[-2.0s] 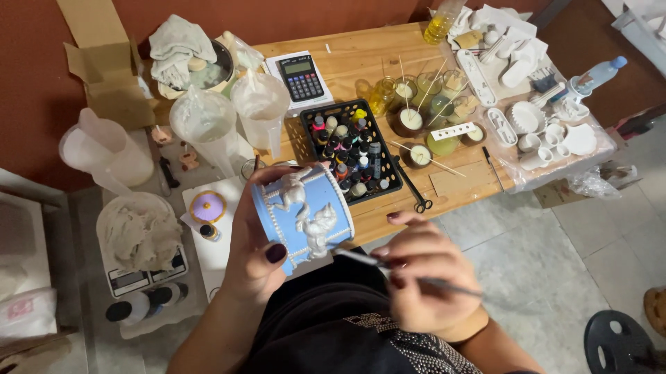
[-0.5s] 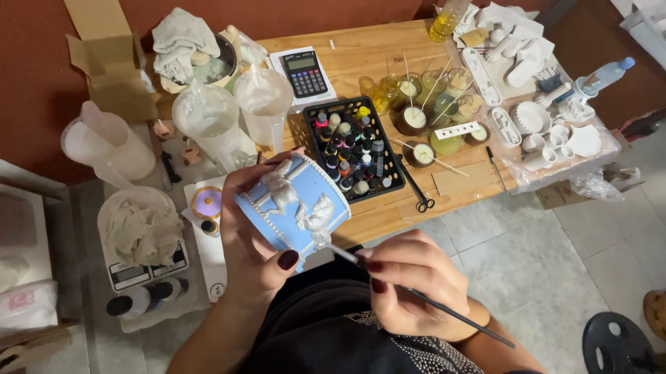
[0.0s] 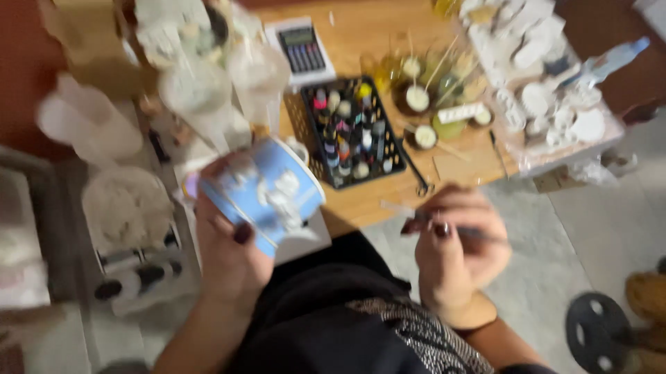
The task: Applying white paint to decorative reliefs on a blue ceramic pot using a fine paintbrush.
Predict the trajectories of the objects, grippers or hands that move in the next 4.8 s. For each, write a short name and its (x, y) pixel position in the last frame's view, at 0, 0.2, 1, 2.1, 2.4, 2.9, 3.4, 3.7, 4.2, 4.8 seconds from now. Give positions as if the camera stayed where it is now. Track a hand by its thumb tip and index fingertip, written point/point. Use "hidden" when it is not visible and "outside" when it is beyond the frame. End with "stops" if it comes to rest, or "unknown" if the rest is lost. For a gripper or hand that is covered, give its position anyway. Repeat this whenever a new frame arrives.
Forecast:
blue ceramic pot with horse reliefs: (262, 195) (250, 196) (255, 198) (323, 212) (333, 219) (332, 217) (331, 218) (332, 220) (331, 219) (332, 214)
fine black paintbrush: (458, 229) (373, 208) (319, 210) (461, 353) (450, 370) (441, 357) (438, 356) (436, 359) (441, 354) (450, 343)
left hand: (270, 216)/(237, 157) (229, 215)/(219, 175) (243, 207)/(235, 180) (329, 286)/(287, 166) (345, 299)/(296, 168) (342, 298)/(292, 164) (343, 299)/(293, 168) (342, 297)/(296, 170) (344, 299)/(294, 169) (344, 292)/(292, 163)
right hand: (424, 228)/(421, 219) (359, 210)/(353, 206) (313, 216)/(311, 211) (442, 320)/(468, 318) (400, 332)/(423, 330) (387, 325)/(413, 322) (383, 325)/(411, 322) (381, 333)/(411, 325) (390, 317)/(416, 318) (396, 301)/(421, 306)

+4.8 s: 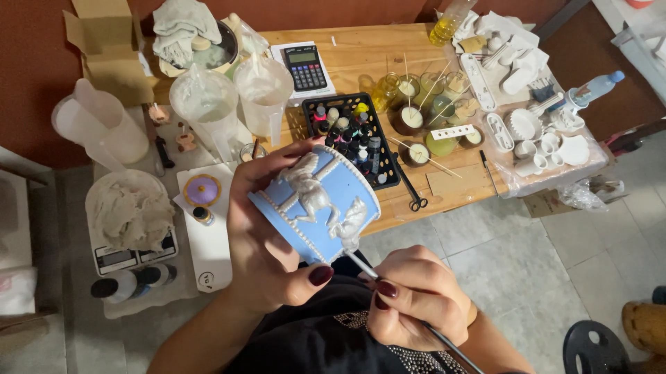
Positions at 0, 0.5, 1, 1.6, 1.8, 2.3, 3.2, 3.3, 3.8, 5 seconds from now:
blue ceramic pot with horse reliefs: (315, 204) (319, 200) (312, 191) (299, 177) (301, 197) (279, 244) (284, 241) (287, 241) (315, 231) (328, 242)
fine black paintbrush: (418, 318) (421, 315) (477, 266) (373, 210) (370, 210) (357, 204) (326, 224) (331, 217) (406, 200) (431, 235)
left hand: (325, 267)/(284, 163) (327, 263)/(288, 162) (297, 220)/(287, 152) (283, 199)/(281, 152) (288, 219)/(250, 150) (280, 272)/(265, 230) (289, 262)/(265, 229) (291, 261)/(267, 228) (317, 256)/(304, 217) (330, 272)/(324, 229)
right hand: (373, 285)/(392, 285) (374, 282)/(394, 281) (432, 259)/(446, 250) (338, 236)/(374, 167) (328, 235)/(367, 161) (338, 216)/(330, 210) (318, 227)/(317, 225) (324, 224)/(323, 222) (391, 199)/(411, 189) (375, 239)/(407, 228)

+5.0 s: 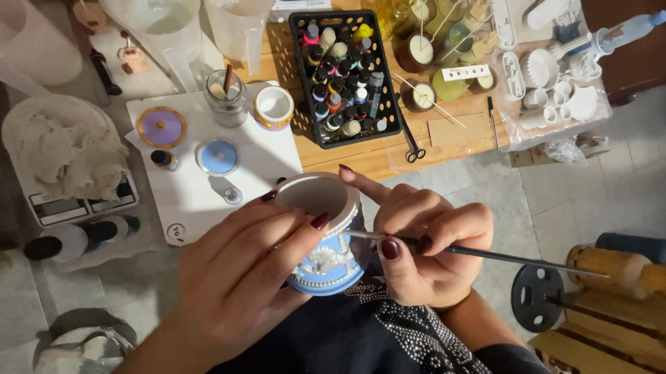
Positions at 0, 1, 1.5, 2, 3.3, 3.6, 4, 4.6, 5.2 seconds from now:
blue ceramic pot with horse reliefs: (321, 235) (322, 236) (322, 236) (317, 234) (321, 246) (320, 248) (319, 248) (294, 237) (295, 237)
fine black paintbrush: (470, 251) (476, 255) (481, 255) (485, 254) (464, 232) (462, 231) (462, 228) (436, 271) (435, 271)
left hand: (319, 269)/(318, 223) (321, 272)/(317, 223) (318, 276)/(318, 221) (312, 275)/(319, 225) (316, 297)/(322, 221) (318, 299)/(322, 219) (315, 297)/(323, 219) (309, 295)/(319, 220) (310, 299)/(320, 221)
right hand: (388, 243)/(435, 233) (385, 249)/(435, 240) (386, 248)/(433, 243) (386, 247)/(433, 244) (390, 235)/(431, 228) (390, 233)/(428, 226) (389, 232)/(427, 225) (378, 244)/(426, 248) (370, 243)/(417, 248)

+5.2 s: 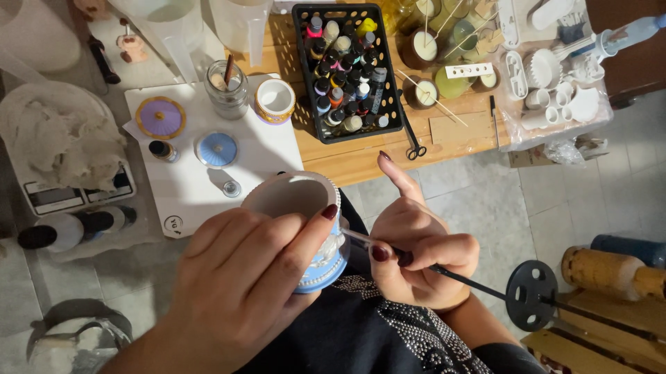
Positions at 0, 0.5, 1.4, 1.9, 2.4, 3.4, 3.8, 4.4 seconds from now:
blue ceramic pot with horse reliefs: (300, 233) (301, 233) (300, 232) (301, 231) (304, 234) (309, 241) (309, 252) (307, 250)
fine black paintbrush: (441, 270) (441, 272) (445, 272) (444, 269) (447, 268) (468, 268) (467, 199) (449, 196)
left hand: (313, 296)/(326, 218) (312, 289)/(328, 218) (309, 291)/(330, 217) (307, 290)/(329, 218) (308, 295)/(326, 215) (308, 290)/(319, 207) (308, 300)/(308, 201) (313, 293)/(307, 199)
right hand: (375, 241)/(423, 247) (375, 241)/(423, 247) (380, 243)/(428, 249) (375, 238)/(423, 244) (378, 235)/(427, 240) (381, 235)/(432, 240) (391, 215)/(389, 204) (354, 202)/(361, 197)

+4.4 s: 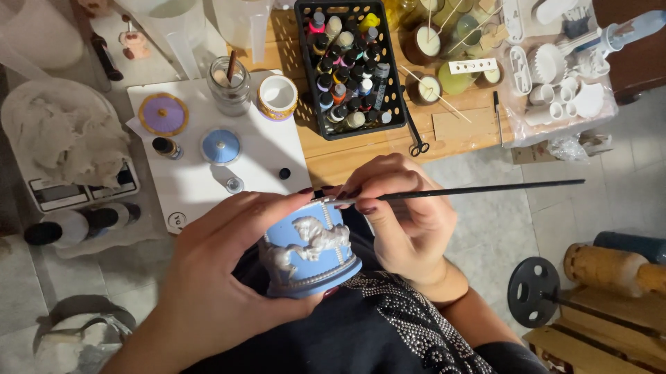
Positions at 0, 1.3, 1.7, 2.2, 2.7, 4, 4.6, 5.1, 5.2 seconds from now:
blue ceramic pot with horse reliefs: (308, 246) (309, 246) (310, 247) (308, 247) (306, 260) (244, 219) (228, 207) (234, 199) (237, 196)
fine black paintbrush: (453, 191) (450, 213) (453, 215) (454, 205) (501, 196) (412, 140) (304, 178) (305, 176) (316, 167)
left hand: (315, 289)/(308, 195) (317, 288)/(307, 194) (316, 290)/(307, 194) (311, 292)/(305, 197) (292, 302)/(301, 216) (177, 216)/(230, 206) (189, 240)/(206, 220) (197, 226)/(215, 208) (201, 227)/(219, 212)
right hand: (356, 198)/(363, 192) (355, 200)/(362, 199) (357, 199)/(361, 197) (360, 198)/(365, 197) (423, 198)/(416, 187) (347, 149)/(336, 136) (295, 182)/(295, 177) (295, 180)/(294, 176) (301, 175)/(301, 172)

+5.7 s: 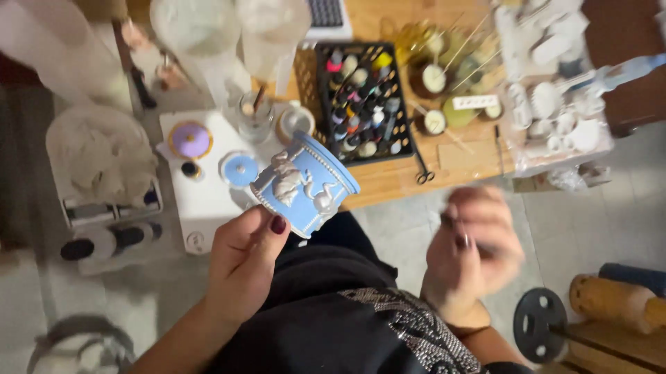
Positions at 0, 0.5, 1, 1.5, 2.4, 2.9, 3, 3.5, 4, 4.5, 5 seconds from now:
blue ceramic pot with horse reliefs: (304, 185) (360, 202) (368, 208) (375, 211) (371, 211) (364, 203) (362, 204) (357, 203) (277, 186) (275, 182) (266, 188)
fine black paintbrush: (484, 245) (472, 338) (475, 360) (472, 363) (476, 350) (483, 339) (482, 337) (471, 333) (376, 210) (308, 209) (302, 204)
left hand: (279, 226)/(301, 217) (333, 257)/(357, 233) (340, 269)/(362, 248) (348, 272)/(371, 252) (344, 270)/(365, 251) (346, 263)/(364, 244) (348, 262)/(366, 243) (344, 260)/(358, 241) (248, 236)/(264, 239) (249, 209)/(268, 202) (237, 217)/(252, 215)
right hand: (455, 222)/(450, 210) (430, 296)/(456, 314) (434, 311)/(456, 325) (432, 311)/(452, 328) (440, 302)/(459, 321) (444, 296)/(466, 313) (440, 294)/(462, 310) (432, 286)/(449, 303) (358, 211)/(357, 208) (303, 208)/(309, 206) (294, 207)/(299, 202)

